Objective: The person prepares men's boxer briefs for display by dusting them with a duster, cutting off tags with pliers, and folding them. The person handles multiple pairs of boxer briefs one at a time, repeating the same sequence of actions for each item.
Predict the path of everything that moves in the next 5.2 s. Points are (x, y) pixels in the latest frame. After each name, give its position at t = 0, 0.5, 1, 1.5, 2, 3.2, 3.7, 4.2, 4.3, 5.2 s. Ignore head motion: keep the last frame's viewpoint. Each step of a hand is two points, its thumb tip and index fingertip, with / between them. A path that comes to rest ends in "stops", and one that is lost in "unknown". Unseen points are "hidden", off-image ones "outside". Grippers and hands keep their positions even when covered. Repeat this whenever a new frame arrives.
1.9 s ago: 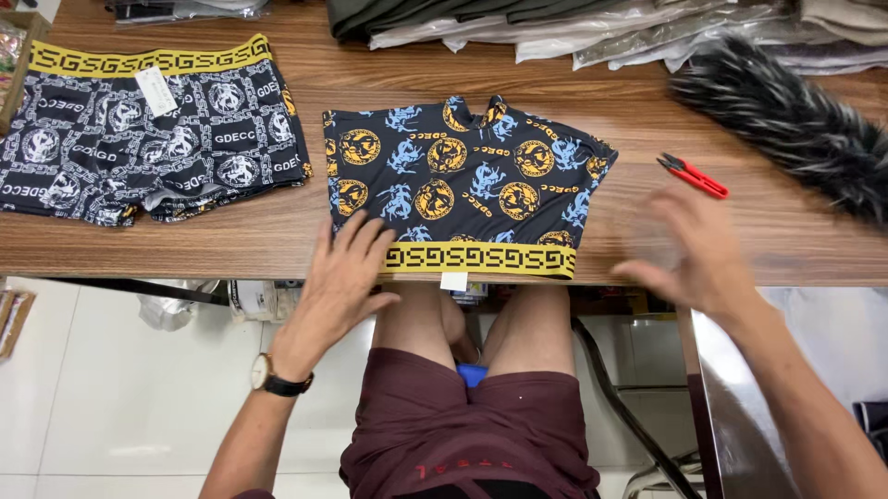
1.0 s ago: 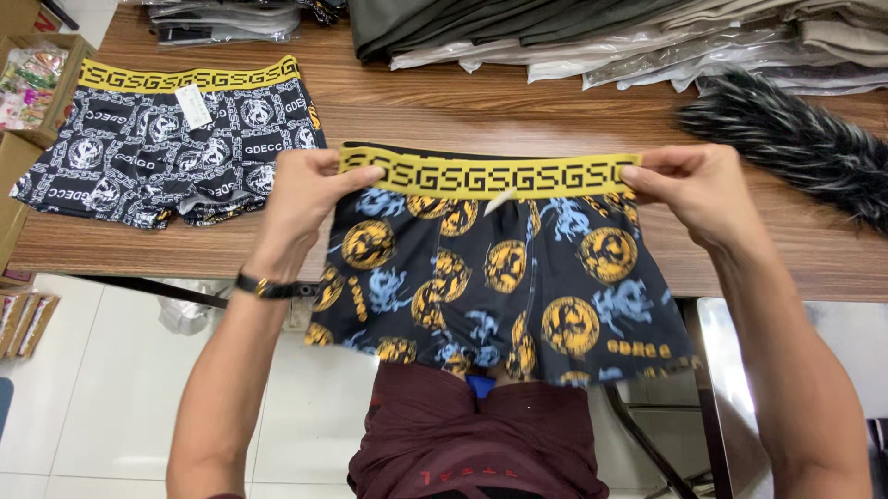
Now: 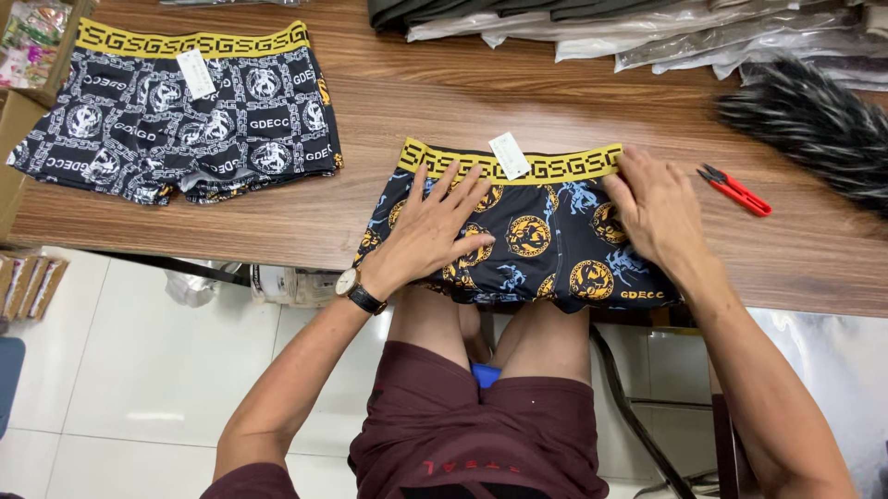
black boxer briefs with blue dragons and gold medallions: (516, 231) (512, 232) (428, 248) (119, 264) (169, 122) (196, 135) (206, 131) (214, 137) (213, 117) (213, 117)
red thread snips: (737, 191) (737, 191) hidden hidden hidden hidden hidden hidden hidden (774, 177)
left hand: (484, 229)/(476, 175) (410, 145)/(402, 146) (236, 215)/(225, 205) outside (26, 41)/(22, 34) (70, 44)/(71, 44) (80, 43)/(78, 50) (162, 65)/(123, 44) (169, 59)/(135, 37) (369, 158)/(322, 107)
right hand: (605, 186)/(622, 156) (612, 153)/(622, 153) (593, 163)/(594, 154) (330, 159)/(327, 148) (239, 27)/(247, 31) unknown

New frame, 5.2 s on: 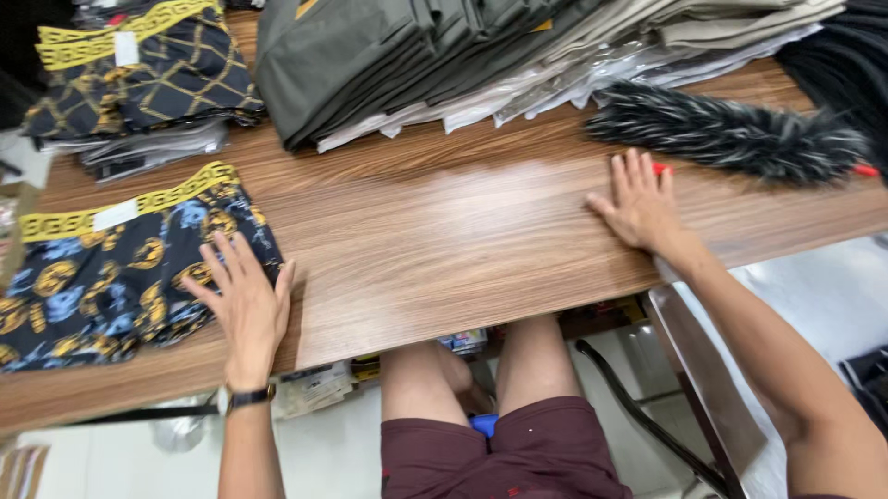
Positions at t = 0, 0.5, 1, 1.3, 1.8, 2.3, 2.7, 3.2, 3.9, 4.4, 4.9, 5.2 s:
black boxer briefs with gold chain pattern: hidden hidden outside outside outside outside (460, 281) (464, 271) (480, 294) (458, 248) (456, 262) (456, 262)
black and grey fluffy duster: (728, 134) (728, 134) (728, 134) (728, 134) (728, 134) (728, 134) (728, 134) (728, 134) (728, 134) (728, 134) (728, 134) (669, 137)
red thread snips: (659, 169) (659, 147) stops
left hand: (302, 258)/(246, 226) (277, 287)/(252, 252) (469, 323)/(442, 264) (470, 335)/(446, 281) (473, 333)/(452, 278) (452, 304)/(441, 264) (388, 288)/(374, 268) (400, 193)/(386, 181) (275, 289)/(259, 271) (363, 183)/(350, 166) (458, 270)/(436, 224) (466, 276)/(444, 228)
right hand: (591, 199)/(622, 154) (598, 178)/(614, 141) (751, 227)/(751, 218) outside outside outside (558, 239)/(553, 203) (568, 228)/(572, 207) (714, 183)/(702, 180) (598, 130)/(600, 121) unknown

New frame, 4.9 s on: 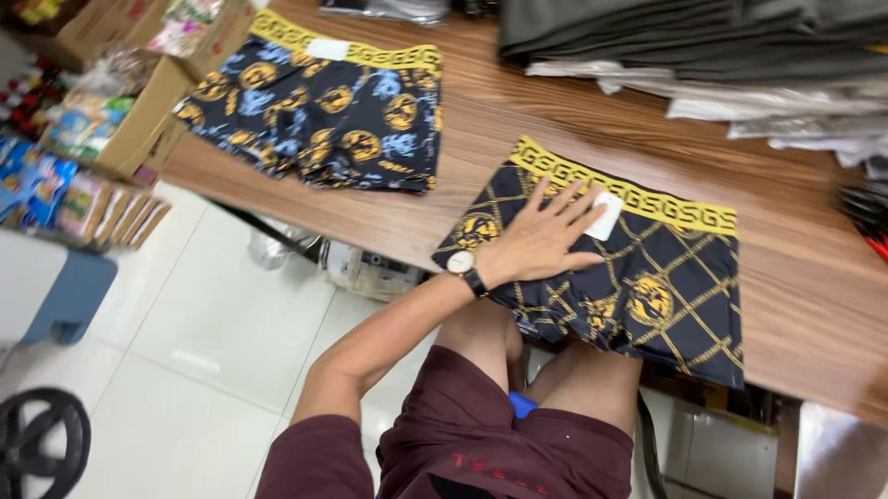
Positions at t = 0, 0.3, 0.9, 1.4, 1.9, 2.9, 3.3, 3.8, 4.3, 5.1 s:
black boxer briefs with gold chain pattern: (610, 263) (610, 263) (610, 263) (610, 263) (610, 263) (610, 263) (628, 252) (580, 212) (568, 214) (551, 200)
black and grey fluffy duster: (867, 208) (848, 199) (812, 183) (751, 233) (595, 256) outside outside outside outside (813, 207)
left hand: (600, 258)/(604, 201) (604, 269)/(609, 209) (608, 251)/(614, 192) (607, 252)/(613, 192) (549, 262)/(535, 208) (563, 228)/(555, 171) (596, 180)/(594, 155) (543, 185)/(558, 146) (560, 199)/(564, 149) (559, 181)/(537, 122)

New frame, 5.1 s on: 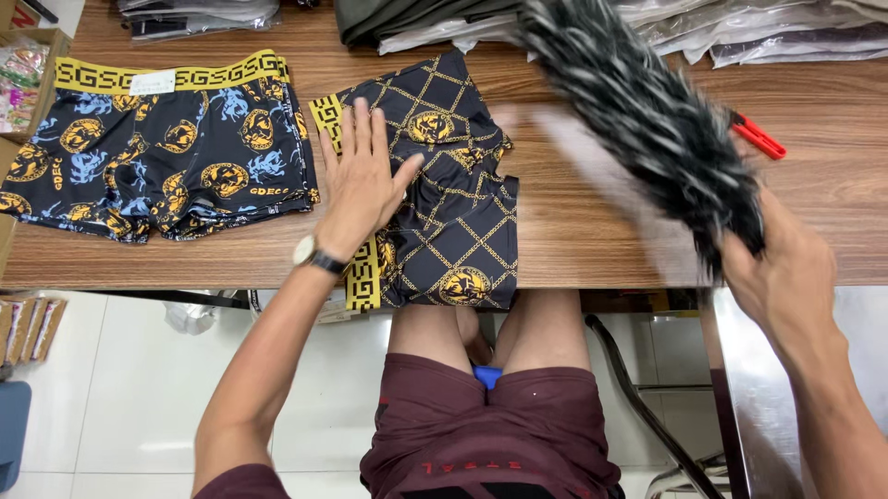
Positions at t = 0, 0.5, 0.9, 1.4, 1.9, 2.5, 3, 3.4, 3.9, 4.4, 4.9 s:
black boxer briefs with gold chain pattern: (423, 187) (460, 151) (470, 152) (470, 152) (469, 149) (476, 182) (467, 189) (533, 268) (455, 204) stops
black and grey fluffy duster: (645, 125) (573, 166) (638, 168) (628, 182) (484, 216) (525, 185) (648, 97) (648, 97) (648, 97) (531, 149) (547, 127)
left hand: (424, 166)/(383, 112) (529, 225)/(488, 171) (520, 259)/(467, 195) (517, 266)/(471, 207) (500, 292)/(465, 230) (504, 321)/(464, 224) (450, 300)/(469, 273) (391, 236)/(390, 203) (421, 158)/(402, 101) (451, 266)/(431, 212) (456, 273)/(432, 209)
right hand: (728, 235)/(740, 198) (675, 295)/(686, 252) (697, 294)/(710, 253) (693, 286)/(702, 256) (625, 265)/(621, 219) (636, 214)/(648, 175) (582, 307)/(573, 235) (692, 172)/(676, 154) (690, 125)/(758, 41) (630, 232)/(640, 199) (624, 195)/(641, 156)

